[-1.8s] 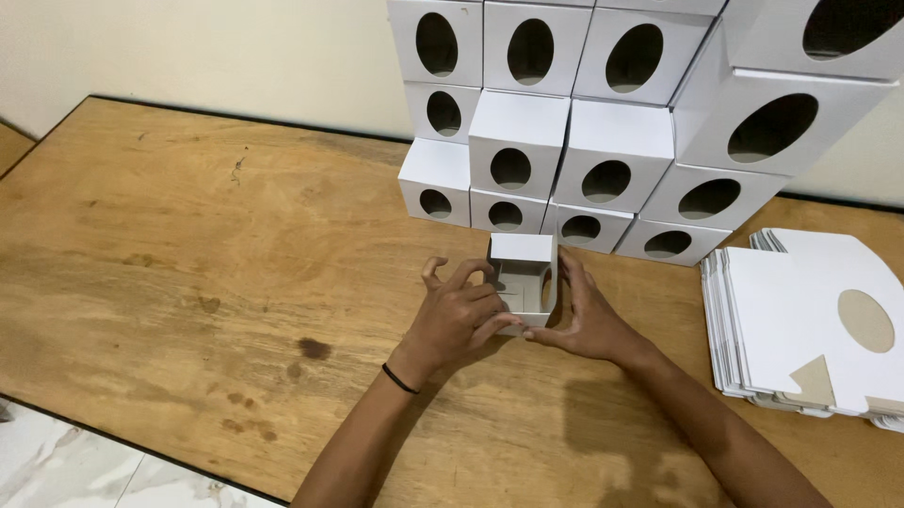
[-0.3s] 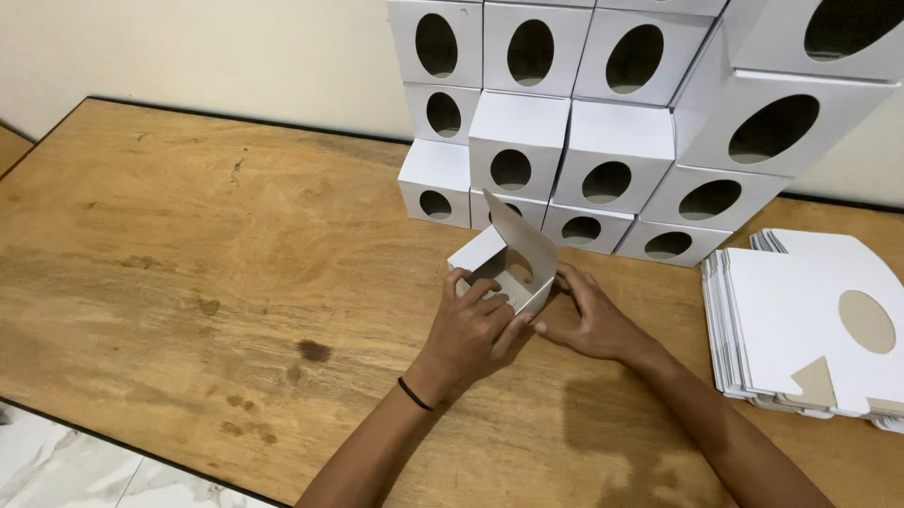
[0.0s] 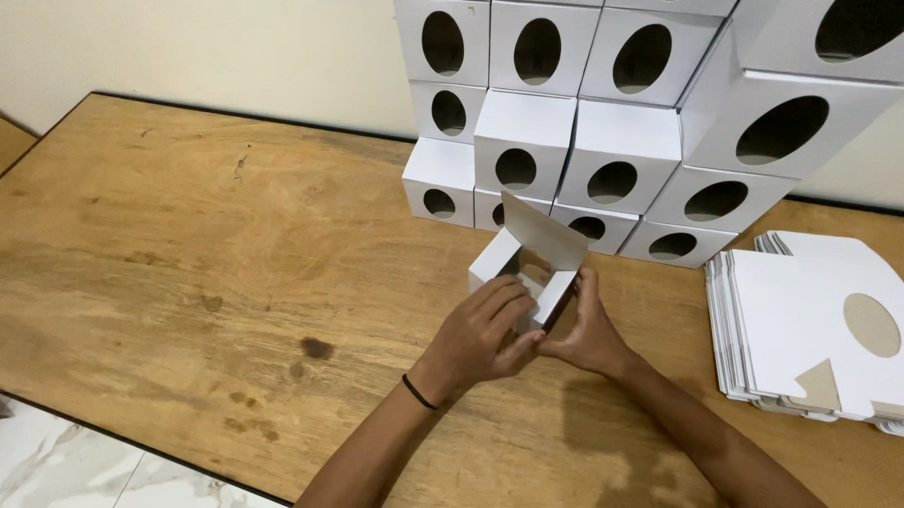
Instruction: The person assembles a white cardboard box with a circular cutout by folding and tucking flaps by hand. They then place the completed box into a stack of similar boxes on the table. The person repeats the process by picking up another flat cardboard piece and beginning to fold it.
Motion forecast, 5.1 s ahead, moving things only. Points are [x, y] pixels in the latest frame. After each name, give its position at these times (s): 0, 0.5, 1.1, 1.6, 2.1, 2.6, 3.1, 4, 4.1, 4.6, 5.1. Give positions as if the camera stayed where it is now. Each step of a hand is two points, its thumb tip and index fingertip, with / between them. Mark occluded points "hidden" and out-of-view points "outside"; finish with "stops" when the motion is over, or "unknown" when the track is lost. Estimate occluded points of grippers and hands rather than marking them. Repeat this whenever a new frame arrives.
white cardboard box with oval cutout: [527, 275] [521, 293] [541, 304] [543, 305] [527, 312] [522, 300] [521, 295] stops
left hand: [546, 335]/[535, 309] [492, 277]/[471, 234] [535, 353]/[517, 271] [527, 359]/[523, 282] [501, 299]/[507, 283] [513, 334]/[518, 302] [527, 319]/[526, 307] [529, 327]/[506, 278] [522, 324]/[502, 277] [521, 322]/[472, 245] [530, 328]/[483, 254]
right hand: [525, 342]/[558, 272] [536, 340]/[550, 255] [557, 319]/[571, 248] [547, 326]/[565, 268] [540, 366]/[547, 284] [545, 330]/[557, 282] [548, 309]/[544, 294] [548, 305]/[549, 294] [551, 303]/[551, 289] [584, 291]/[565, 250] [571, 300]/[572, 249]

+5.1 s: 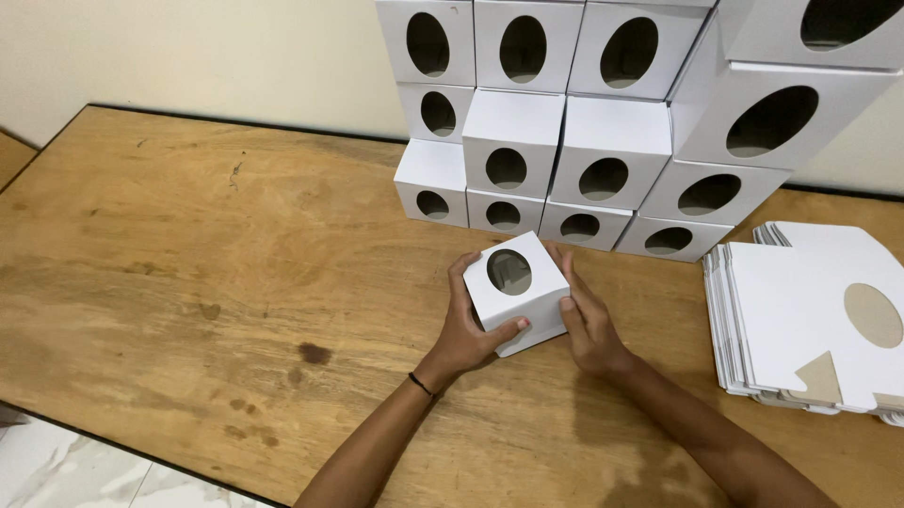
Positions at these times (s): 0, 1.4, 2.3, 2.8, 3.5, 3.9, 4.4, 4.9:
white cardboard box with oval cutout: [517, 292] [525, 292] [525, 287] [509, 280] [510, 274] stops
left hand: [527, 327]/[477, 254] [530, 340]/[481, 248] [533, 336]/[482, 247] [524, 334]/[470, 248] [529, 330]/[473, 243] [536, 334]/[476, 243] [535, 328]/[478, 236] [541, 331]/[477, 233]
right hand: [567, 298]/[566, 246] [591, 304]/[568, 247] [587, 296]/[570, 250] [556, 291]/[541, 271] [550, 296]/[544, 289] [548, 299]/[544, 294] [547, 304]/[543, 302] [542, 312]/[539, 314]

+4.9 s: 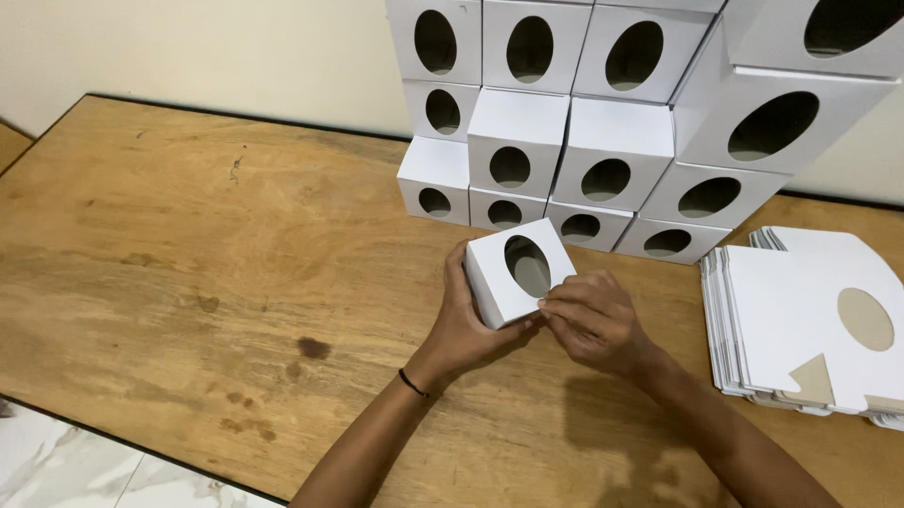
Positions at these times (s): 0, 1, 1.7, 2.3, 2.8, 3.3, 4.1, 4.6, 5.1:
left hand: [543, 328]/[481, 230] [539, 337]/[479, 247] [537, 335]/[482, 247] [535, 342]/[482, 251] [542, 339]/[483, 249] [543, 339]/[481, 249] [544, 331]/[475, 247] [545, 326]/[461, 230] [542, 336]/[468, 239]
right hand: [544, 309]/[541, 312] [539, 318]/[536, 318] [535, 323]/[534, 325] [533, 329]/[532, 331] [532, 331]/[530, 335] [532, 333]/[528, 336] [547, 307]/[550, 315] [572, 287]/[574, 288] [579, 290]/[583, 287]

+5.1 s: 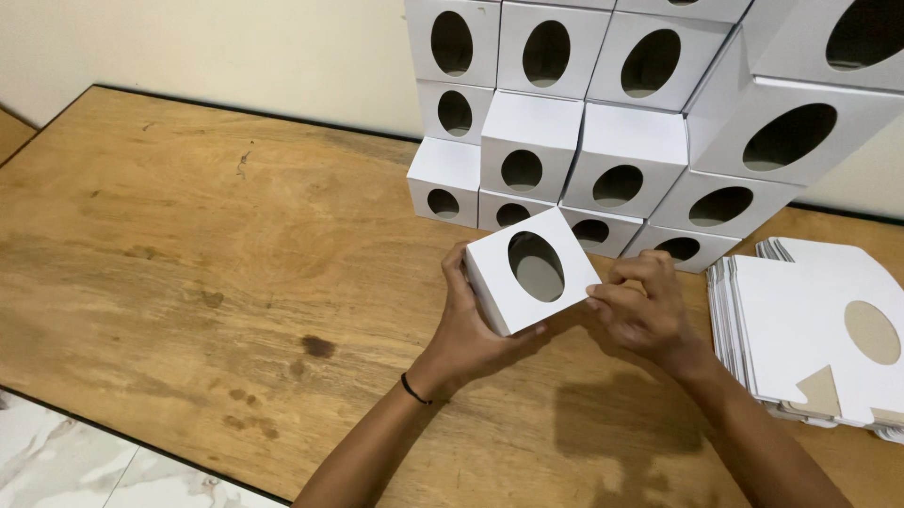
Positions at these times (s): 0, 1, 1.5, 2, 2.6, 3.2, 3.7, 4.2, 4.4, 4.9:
white cardboard box with oval cutout: [530, 271] [547, 309] [542, 311] [538, 299] [526, 284] stops
left hand: [553, 340]/[480, 240] [540, 326]/[507, 259] [533, 333]/[503, 269] [508, 270]/[488, 244] [489, 269]/[495, 234] [512, 303]/[514, 263] [516, 310]/[521, 272] [510, 308]/[521, 272] [510, 307]/[522, 276] [519, 300]/[526, 280]
right hand: [589, 295]/[593, 292] [590, 293]/[586, 290] [599, 284]/[589, 283] [583, 264]/[576, 257] [547, 312]/[539, 263] [562, 295]/[570, 239] [555, 302]/[534, 279] [550, 304]/[534, 277] [547, 304]/[535, 281] [533, 300]/[529, 286]

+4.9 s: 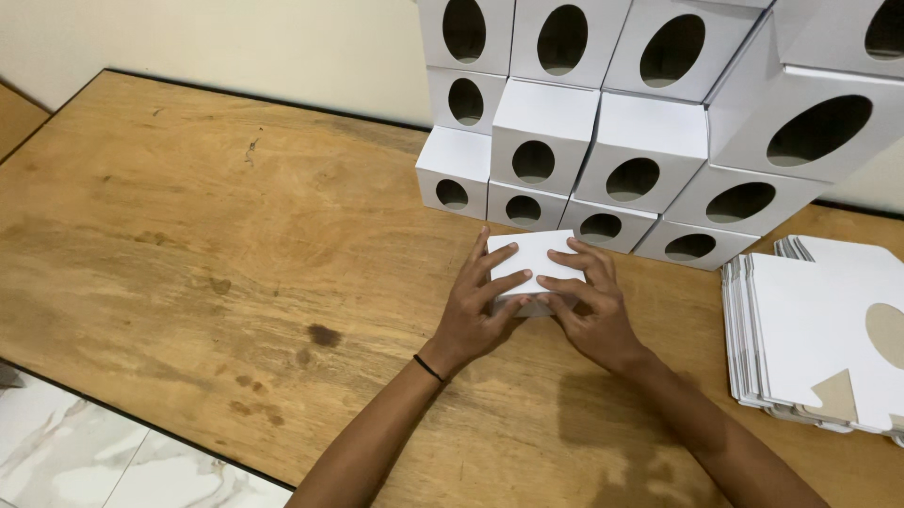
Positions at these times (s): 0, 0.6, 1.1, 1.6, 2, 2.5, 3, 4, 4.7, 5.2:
left hand: [526, 294]/[534, 275] [531, 294]/[538, 289] [532, 294]/[531, 291] [533, 293]/[530, 290] [516, 293]/[524, 277] [511, 293]/[506, 292] [509, 296]/[506, 292] [505, 293]/[501, 289] [529, 317]/[504, 243] [519, 309]/[505, 242]
right hand: [541, 295]/[536, 281] [537, 291]/[536, 284] [541, 289]/[537, 284] [551, 289]/[546, 283] [556, 289]/[549, 283] [565, 286]/[561, 285] [569, 288]/[560, 285] [576, 285]/[562, 281] [563, 287]/[562, 274] [570, 282]/[553, 278]

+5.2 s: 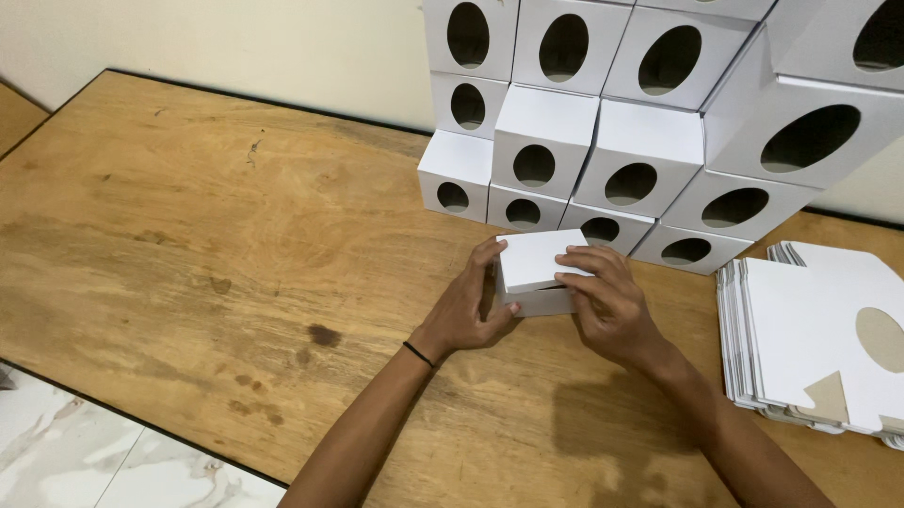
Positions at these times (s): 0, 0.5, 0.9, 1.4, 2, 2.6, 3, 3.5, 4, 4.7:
white cardboard box with oval cutout: [545, 272] [545, 270] [545, 269] [545, 268] [544, 268] [543, 268] [542, 266] [526, 277] stops
left hand: [519, 310]/[506, 244] [517, 312]/[509, 247] [519, 310]/[508, 247] [518, 309]/[508, 249] [512, 298]/[523, 266] [508, 290]/[529, 275] [519, 297]/[531, 278] [482, 274]/[499, 274] [488, 278]/[504, 249] [479, 254]/[482, 253]
right hand: [569, 284]/[553, 279] [574, 278]/[556, 273] [575, 281]/[558, 279] [576, 287]/[558, 283] [589, 284]/[582, 271] [593, 279]/[587, 276] [578, 286]/[577, 266] [574, 315]/[592, 234] [541, 336]/[563, 289] [542, 306]/[557, 268]

